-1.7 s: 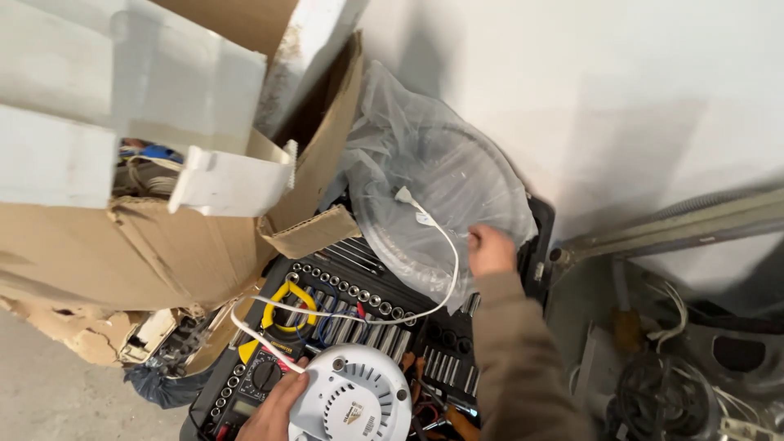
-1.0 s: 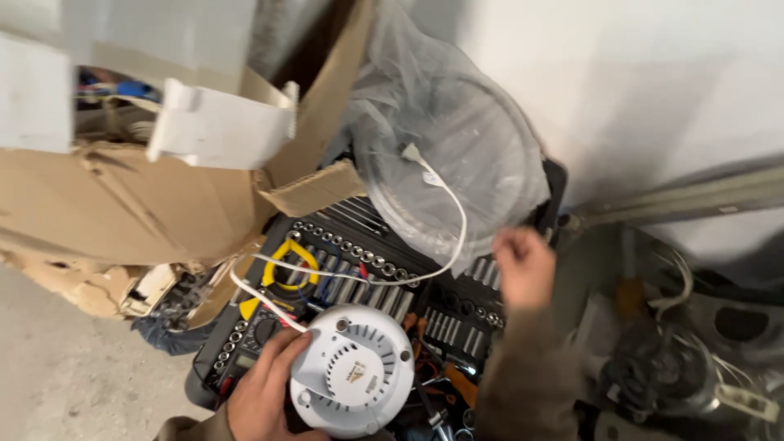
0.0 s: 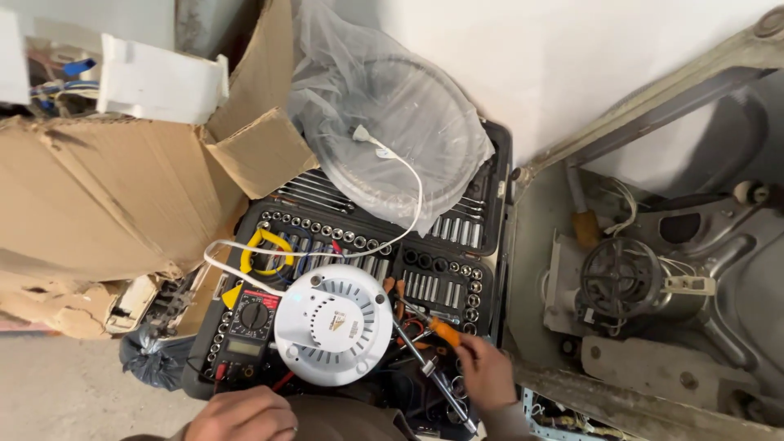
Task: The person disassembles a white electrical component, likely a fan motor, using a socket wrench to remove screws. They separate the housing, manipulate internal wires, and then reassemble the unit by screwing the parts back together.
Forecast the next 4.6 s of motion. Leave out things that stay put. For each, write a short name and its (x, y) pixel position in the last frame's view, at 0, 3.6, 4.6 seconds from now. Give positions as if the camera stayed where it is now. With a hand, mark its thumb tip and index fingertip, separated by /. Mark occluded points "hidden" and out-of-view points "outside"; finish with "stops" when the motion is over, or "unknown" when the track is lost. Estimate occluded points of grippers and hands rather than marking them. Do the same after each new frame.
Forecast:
chrome socket wrench with long extension: (430, 369) hidden (405, 269)
left hand: (294, 429)/(286, 422) (312, 327)/(319, 315) (310, 316)/(320, 307)

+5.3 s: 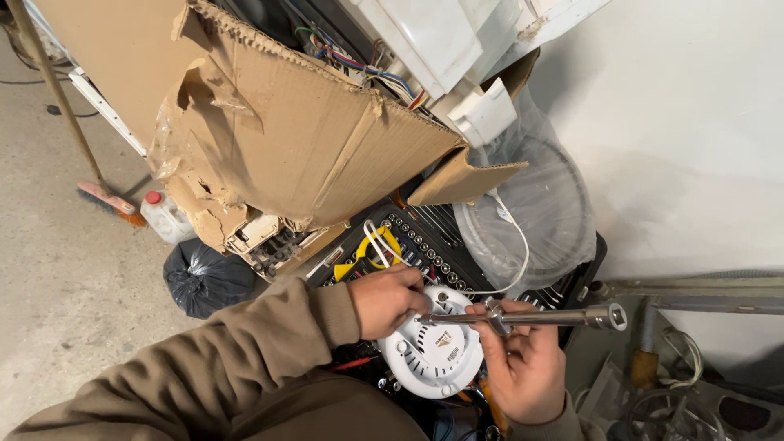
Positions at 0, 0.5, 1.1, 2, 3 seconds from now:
chrome socket wrench with long extension: (508, 318) (502, 329) (495, 312) (485, 326) (474, 328)
left hand: (407, 316)/(424, 313) (424, 351)/(441, 305) (441, 329)/(469, 299) (432, 334)/(462, 317) (437, 349)/(448, 318)
right hand: (483, 329)/(499, 305) (462, 332)/(483, 311) (465, 335)/(486, 291) (459, 336)/(456, 312) (445, 331)/(454, 314)

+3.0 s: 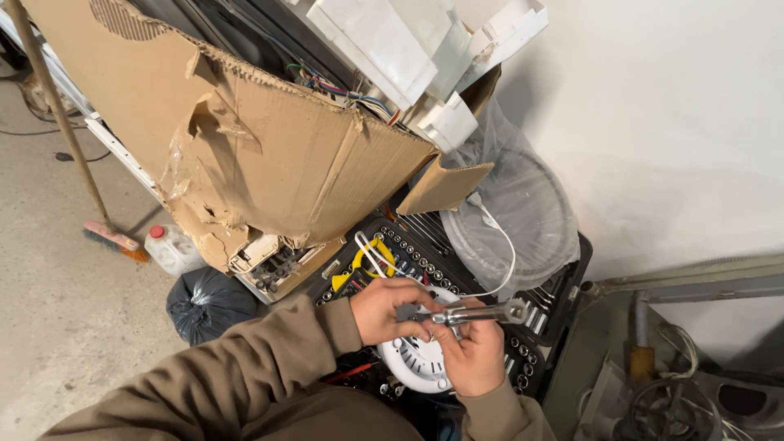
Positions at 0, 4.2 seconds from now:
round white fan motor with power cord: (424, 343) (411, 333)
left hand: (426, 337)/(434, 308) (396, 373)/(384, 297)

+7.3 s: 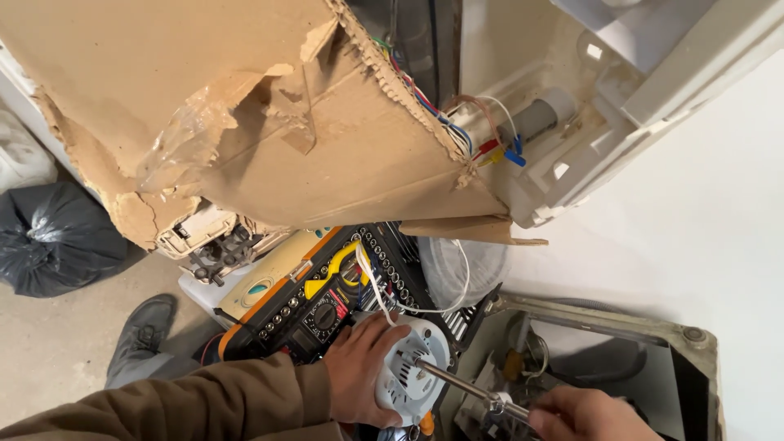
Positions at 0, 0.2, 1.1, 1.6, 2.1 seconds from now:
chrome socket wrench with long extension: (497, 403) (492, 397) (498, 387) (496, 396) (492, 397)
right hand: (542, 423)/(540, 416) (560, 414)/(527, 404) (542, 418)/(530, 408) (530, 410)/(538, 410) (519, 413)/(516, 406)

